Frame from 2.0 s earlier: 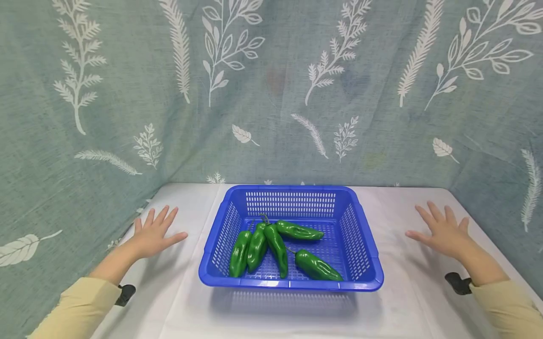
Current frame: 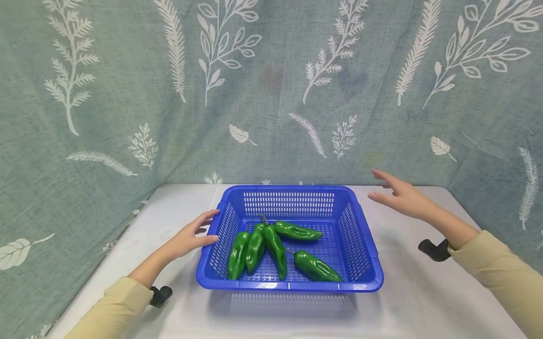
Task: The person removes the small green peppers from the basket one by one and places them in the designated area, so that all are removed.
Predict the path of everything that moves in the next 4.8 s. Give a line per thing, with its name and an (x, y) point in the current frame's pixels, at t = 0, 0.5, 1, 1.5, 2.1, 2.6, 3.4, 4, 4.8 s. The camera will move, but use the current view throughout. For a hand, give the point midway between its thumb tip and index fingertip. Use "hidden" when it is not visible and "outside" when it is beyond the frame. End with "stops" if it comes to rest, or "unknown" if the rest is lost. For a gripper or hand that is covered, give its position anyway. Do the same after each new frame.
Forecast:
right hand: (360, 181) (347, 175) (330, 174) (311, 180) (291, 189) (281, 204) (274, 216) (274, 222) (277, 231)

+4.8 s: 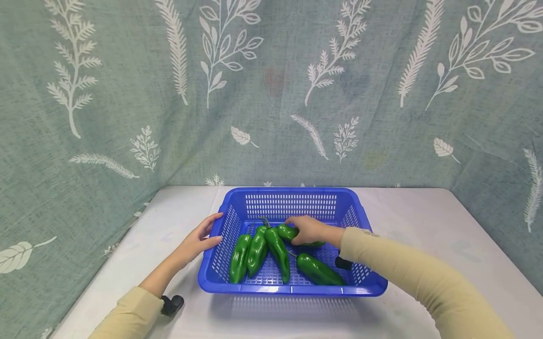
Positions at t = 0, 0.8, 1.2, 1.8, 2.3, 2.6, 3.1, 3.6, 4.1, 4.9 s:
green pepper: (300, 238) (303, 229) (305, 226) (318, 213) (331, 206) (340, 202) (353, 198) (364, 195) (371, 199) (376, 210)
right hand: (279, 234) (282, 226) (283, 222) (297, 208) (311, 199) (320, 193) (333, 187) (344, 184) (353, 188) (361, 199)

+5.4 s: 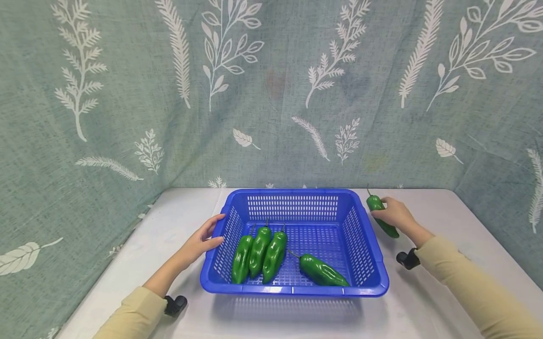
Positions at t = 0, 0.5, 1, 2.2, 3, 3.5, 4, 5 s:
right hand: (367, 207) (369, 213) (371, 217) (373, 217) (377, 204) (370, 194) (354, 189) (317, 204)

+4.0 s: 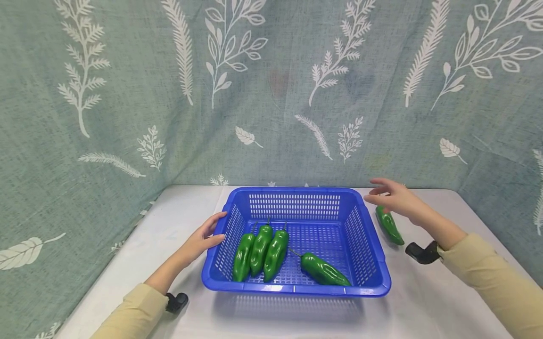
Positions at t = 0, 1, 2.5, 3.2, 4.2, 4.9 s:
right hand: (356, 189) (320, 203) (289, 238) (292, 258) (299, 277) (298, 276)

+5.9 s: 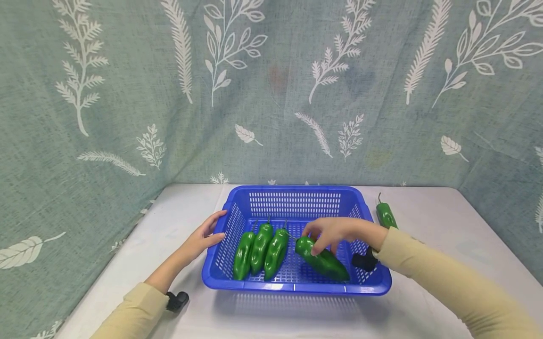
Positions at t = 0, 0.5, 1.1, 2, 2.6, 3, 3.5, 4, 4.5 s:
green pepper: (323, 260) (326, 245) (342, 228) (375, 205) (396, 202) (404, 204) (409, 208) (407, 213) (407, 216)
right hand: (297, 247) (303, 230) (322, 211) (361, 185) (382, 182) (390, 185) (397, 188) (395, 194) (396, 199)

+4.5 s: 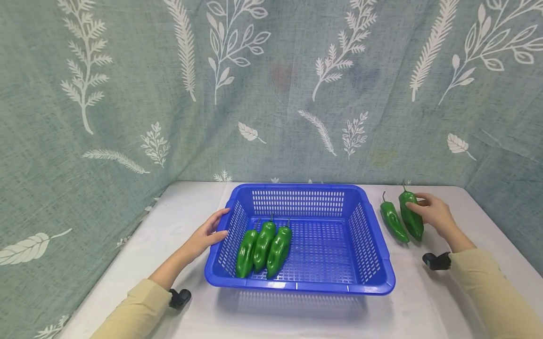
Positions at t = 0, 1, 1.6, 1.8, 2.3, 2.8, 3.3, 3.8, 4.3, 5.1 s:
right hand: (401, 198) (396, 206) (397, 206) (398, 205) (400, 205) (405, 202) (408, 188) (392, 180) (368, 181) (320, 192)

